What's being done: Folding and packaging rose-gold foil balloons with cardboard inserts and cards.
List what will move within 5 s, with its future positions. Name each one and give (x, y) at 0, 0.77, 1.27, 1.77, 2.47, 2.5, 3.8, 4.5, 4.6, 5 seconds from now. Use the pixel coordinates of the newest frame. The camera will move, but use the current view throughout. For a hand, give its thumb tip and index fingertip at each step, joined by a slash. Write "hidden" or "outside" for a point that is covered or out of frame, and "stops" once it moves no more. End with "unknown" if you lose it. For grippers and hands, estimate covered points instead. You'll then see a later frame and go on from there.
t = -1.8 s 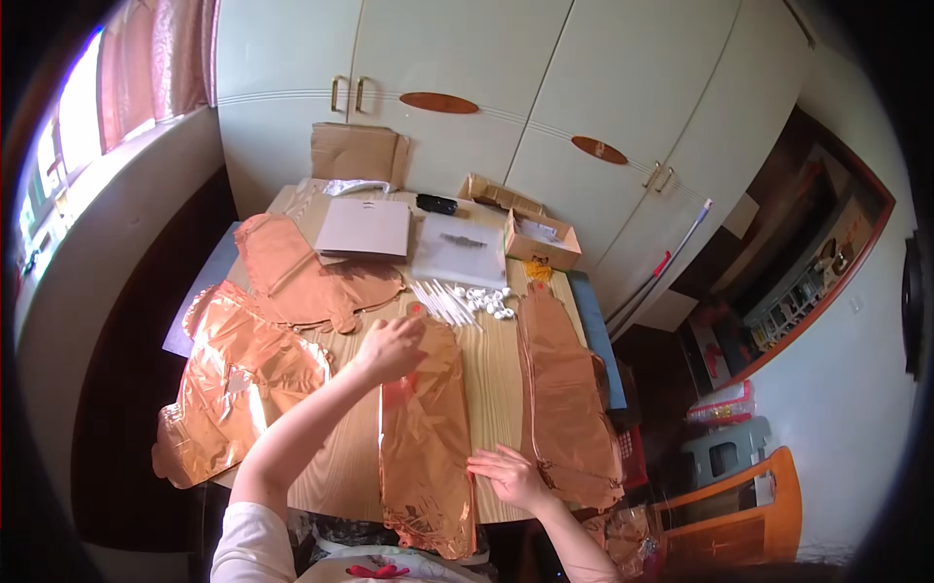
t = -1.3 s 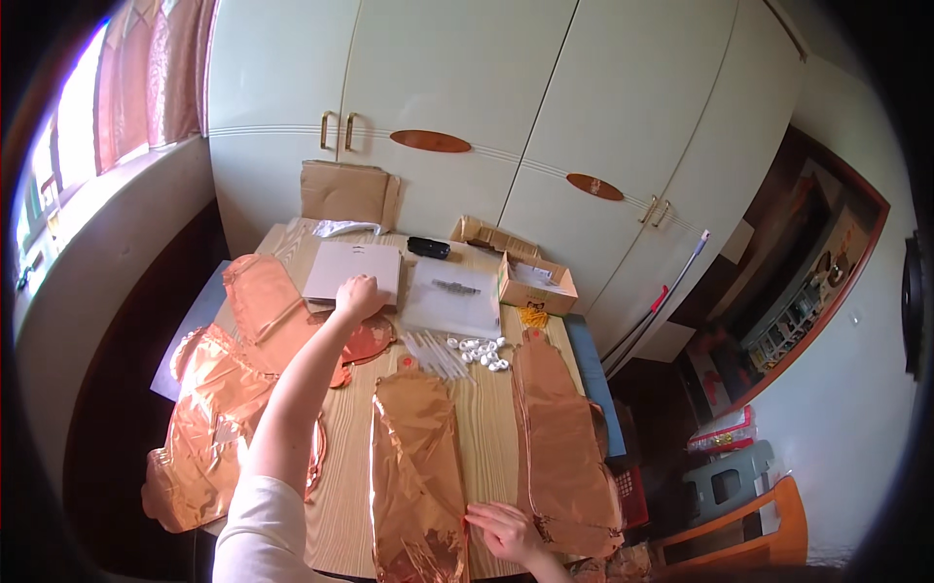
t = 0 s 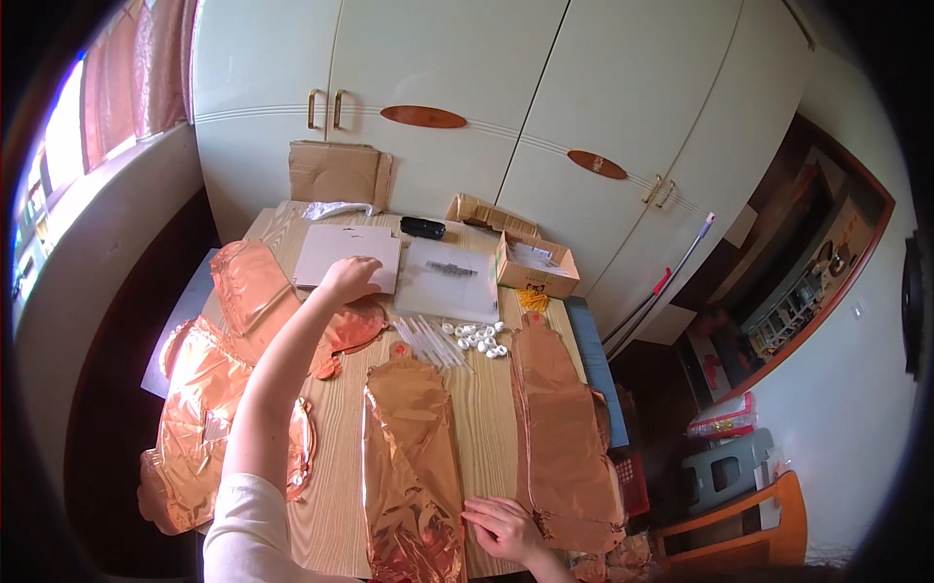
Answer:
grey cardboard insert card with hang slot: (347, 258) (348, 257) (349, 257) (349, 257) (348, 256) (348, 255) (399, 436) (407, 461) (408, 460) (406, 493)
left hand: (379, 287)/(378, 271) (372, 291)/(373, 269) (369, 295)/(368, 281) (375, 290)/(368, 281) (384, 290)/(380, 290) (384, 290)/(380, 290) (414, 507)/(421, 486) (352, 489)/(388, 484) (352, 488)/(388, 483) (358, 494)/(389, 485)
right hand: (477, 522)/(466, 513) (476, 523)/(467, 513) (475, 524)/(467, 513) (475, 524)/(467, 513) (474, 524)/(466, 513) (474, 524)/(466, 513) (459, 457)/(466, 421) (455, 509)/(445, 490) (452, 517)/(440, 499) (453, 542)/(442, 511)

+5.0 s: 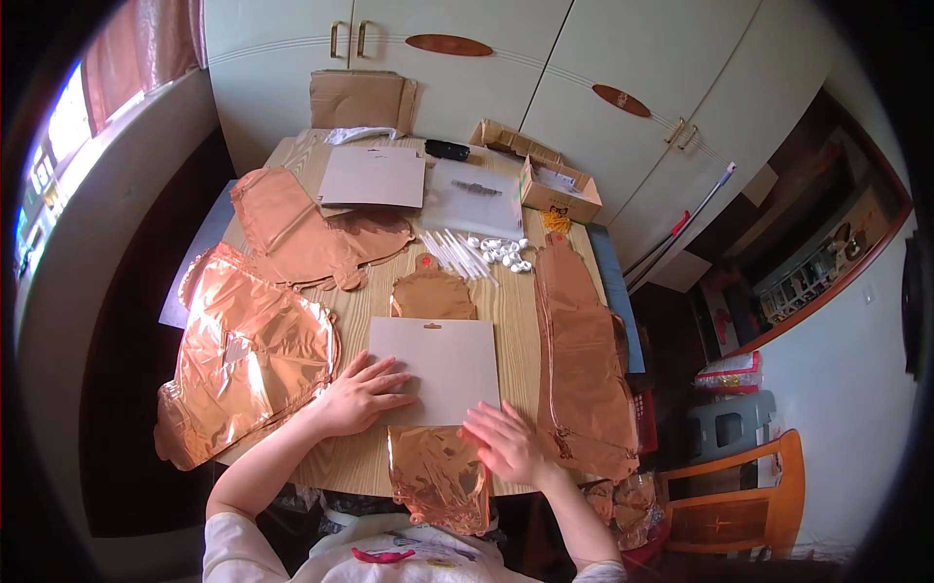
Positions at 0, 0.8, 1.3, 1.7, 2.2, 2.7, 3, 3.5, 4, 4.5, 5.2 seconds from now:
folded rose-gold foil balloon: (435, 443) (436, 470) (433, 475) (431, 476) (432, 476) (435, 478) (436, 474) (436, 415) stops
left hand: (381, 410)/(412, 398) (393, 456)/(411, 437) (381, 473)/(399, 445) (383, 500)/(400, 446) (381, 498)/(400, 447) (390, 479)/(401, 452) (388, 468)/(390, 454) (392, 449)/(384, 443) (392, 441)/(382, 432) (393, 437)/(385, 428) (392, 433)/(385, 425)
right hand: (474, 459)/(464, 425) (467, 517)/(445, 503) (473, 512)/(453, 497) (481, 496)/(457, 474) (476, 490)/(456, 467) (474, 484)/(465, 459) (473, 465)/(471, 449) (467, 444)/(485, 437) (467, 441)/(482, 406) (470, 438)/(478, 405) (471, 433)/(476, 391)

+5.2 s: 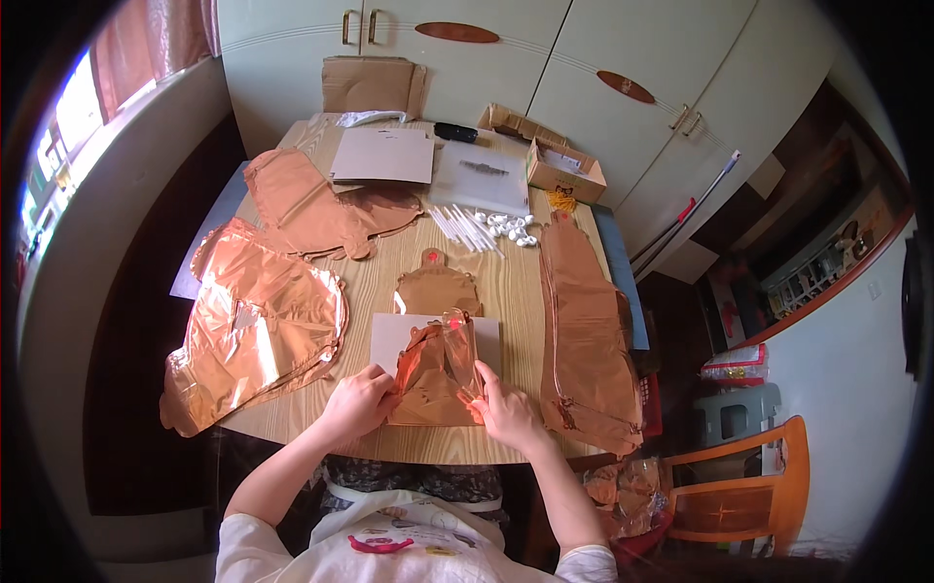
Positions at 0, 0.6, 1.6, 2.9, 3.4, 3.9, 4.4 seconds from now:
grey cardboard insert card with hang slot: (435, 367) (435, 367) (435, 367) (435, 367) (435, 367) (435, 367) (434, 386)
folded rose-gold foil balloon: (436, 376) (435, 372) (436, 361) (437, 352) (436, 351) (436, 354) (435, 364)
left hand: (396, 400)/(390, 392) (394, 395)/(388, 379) (455, 476)/(447, 394) (456, 472)/(456, 403) (454, 473)/(457, 402) (449, 481)/(461, 410) (444, 494)/(464, 429)
right hand: (475, 403)/(480, 359) (477, 406)/(457, 389) (451, 452)/(451, 422) (462, 362)/(462, 334) (448, 375)/(465, 329) (447, 376)/(471, 328) (468, 367)/(481, 330)

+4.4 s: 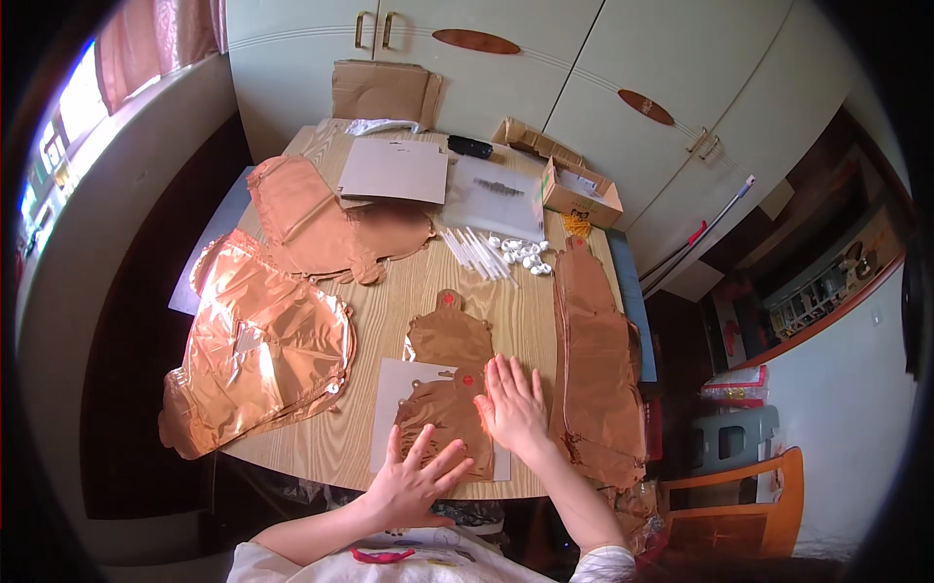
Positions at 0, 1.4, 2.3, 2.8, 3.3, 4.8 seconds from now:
grey cardboard insert card with hang slot: (442, 418) (547, 353) stops
right hand: (477, 398)/(492, 361) (606, 334)/(606, 329) (409, 353)/(417, 355) (404, 355)/(413, 356) (395, 404)/(409, 341) (423, 449)/(400, 425)

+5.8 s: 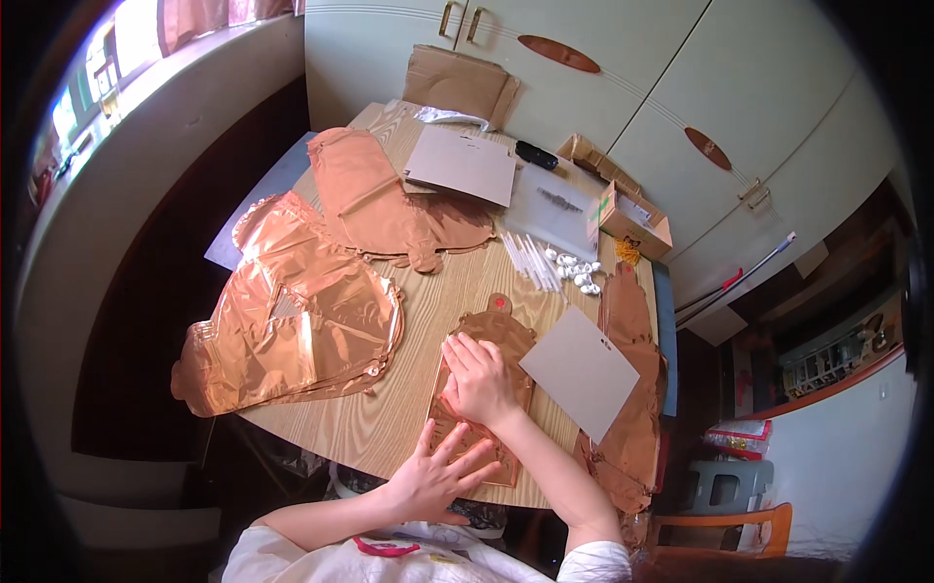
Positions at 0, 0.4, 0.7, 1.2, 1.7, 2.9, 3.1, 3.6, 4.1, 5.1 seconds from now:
grey cardboard insert card with hang slot: (581, 372) (581, 372) (581, 372) (581, 372) (581, 372) (596, 360) (584, 364) (461, 464) (466, 452) (473, 442)
folded rose-gold foil balloon: (483, 396) (484, 399) (484, 397) (489, 398) (498, 391) (499, 398) (499, 398) (499, 398) (487, 373) (486, 361)
left hand: (463, 520)/(498, 463) (436, 518)/(433, 463) (434, 517)/(436, 464) (442, 515)/(447, 454) (432, 513)/(441, 457) (435, 511)/(442, 453) (430, 503)/(428, 438) (427, 472)/(437, 431) (468, 485)/(482, 443) (482, 481)/(497, 435)
right hand: (451, 375)/(447, 344) (452, 375)/(447, 344) (451, 376)/(447, 344) (451, 373)/(450, 341) (454, 453)/(480, 405) (566, 387)/(572, 365) (575, 389)/(575, 373) (441, 522)/(435, 505) (517, 380)/(524, 357) (533, 373)/(534, 355)

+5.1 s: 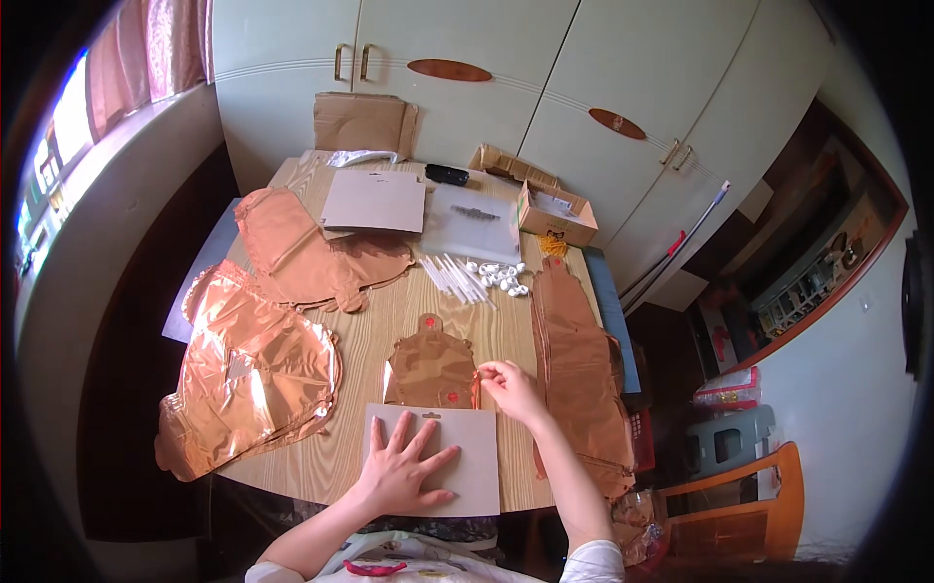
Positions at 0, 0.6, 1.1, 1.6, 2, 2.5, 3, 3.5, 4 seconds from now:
folded rose-gold foil balloon: (432, 382) (431, 381) (433, 380) (433, 378) (433, 380) (430, 449) (431, 457) (432, 428) (431, 386)
right hand: (481, 383)/(477, 366) (469, 369)/(490, 336) (441, 351)/(466, 316) (444, 362)/(457, 337) (447, 383)/(449, 368) (456, 446)/(446, 437) (452, 456)/(445, 445) (456, 420)/(454, 401) (454, 398)/(453, 398)

